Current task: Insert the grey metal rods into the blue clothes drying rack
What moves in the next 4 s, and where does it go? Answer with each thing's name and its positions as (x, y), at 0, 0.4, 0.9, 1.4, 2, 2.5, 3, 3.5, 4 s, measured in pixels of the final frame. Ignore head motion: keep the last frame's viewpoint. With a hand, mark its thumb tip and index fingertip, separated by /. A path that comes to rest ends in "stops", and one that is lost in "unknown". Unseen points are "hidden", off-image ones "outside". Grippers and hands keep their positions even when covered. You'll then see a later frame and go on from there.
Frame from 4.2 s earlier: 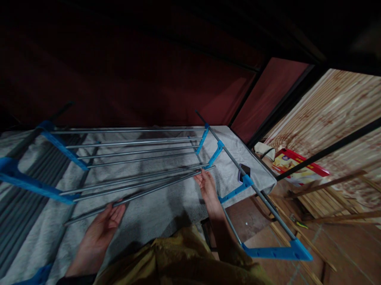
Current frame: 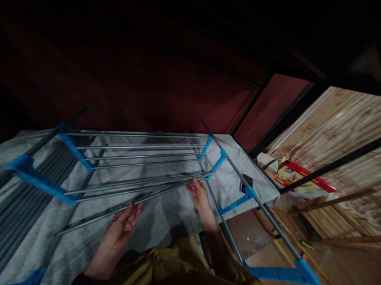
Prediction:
grey metal rod: (155, 196) (154, 195) (154, 195) (152, 198) (145, 197) (123, 192) (110, 188) (98, 175) (90, 174)
left hand: (134, 209)/(130, 205) (135, 209)/(133, 203) (136, 207)/(135, 200) (141, 205)/(136, 202) (149, 197)/(148, 197) (147, 193)/(143, 188) (154, 198)/(148, 190) (158, 202)/(152, 193) (150, 194)/(145, 188)
right hand: (194, 178)/(196, 183) (194, 175)/(197, 182) (194, 173)/(196, 175) (200, 181)/(201, 183) (204, 196)/(207, 193) (196, 198)/(199, 195) (183, 204)/(185, 202) (167, 208)/(168, 208) unknown

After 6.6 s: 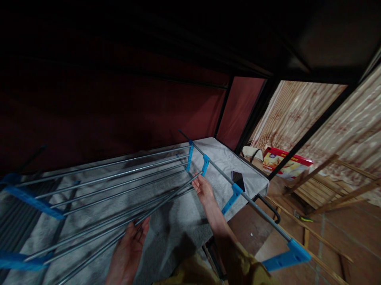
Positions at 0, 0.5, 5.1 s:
grey metal rod: (152, 211) (149, 215) (128, 233)
left hand: (136, 224)/(136, 219) (136, 225)/(137, 219) (117, 241)/(116, 243)
right hand: (196, 174)/(198, 176) (196, 173)/(199, 176) (195, 196)/(196, 195)

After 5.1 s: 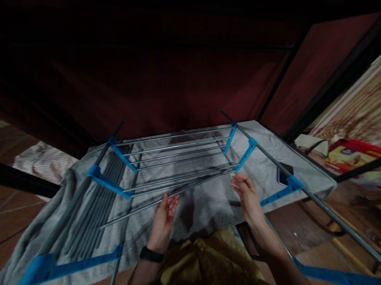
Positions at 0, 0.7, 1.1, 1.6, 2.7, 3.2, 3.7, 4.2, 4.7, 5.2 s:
grey metal rod: (176, 192) (183, 194) (190, 194) (191, 192) (161, 181) (145, 177) (144, 145) (190, 121) (217, 165) (199, 181)
left hand: (169, 196)/(169, 197) (164, 197)/(162, 198) (152, 195)/(154, 199) (136, 195)/(136, 201) (191, 185)/(185, 185) (186, 184)/(180, 181) (197, 194)/(194, 186) (184, 196)/(187, 190) (165, 205)/(173, 195) (151, 213)/(162, 198)
right hand: (235, 177)/(236, 177) (229, 181)/(232, 184) (232, 185)/(236, 185) (235, 186)/(237, 185) (218, 189)/(222, 189) (212, 194)/(218, 193) (199, 199)/(203, 199) (203, 189)/(203, 186) (214, 170)/(215, 165) (218, 174)/(221, 173)

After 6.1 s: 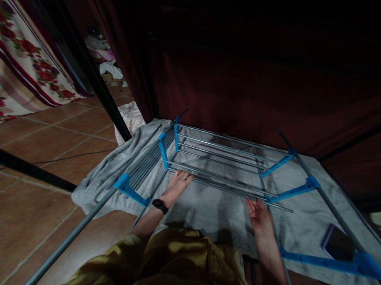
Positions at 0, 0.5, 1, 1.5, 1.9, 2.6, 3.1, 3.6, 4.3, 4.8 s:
grey metal rod: (225, 188) (227, 188) (227, 187) (223, 188) (216, 185) (215, 184) (215, 183) (214, 180) (221, 167) (221, 167)
left hand: (186, 181)/(195, 181) (185, 180)/(192, 181) (187, 178)/(194, 180) (180, 179)/(186, 177) (174, 180)/(177, 178) (174, 180)/(175, 179) (172, 174)/(170, 168) (170, 171)/(163, 165) (171, 149)/(172, 144) (173, 148)/(172, 146)
right hand: (255, 199)/(257, 201) (260, 198)/(260, 199) (261, 198)/(262, 202) (258, 194)/(260, 199) (256, 190)/(258, 196) (257, 182)/(257, 187) (257, 182)/(258, 186) (258, 183)/(259, 186) (260, 179)/(262, 183) (260, 180)/(262, 183)

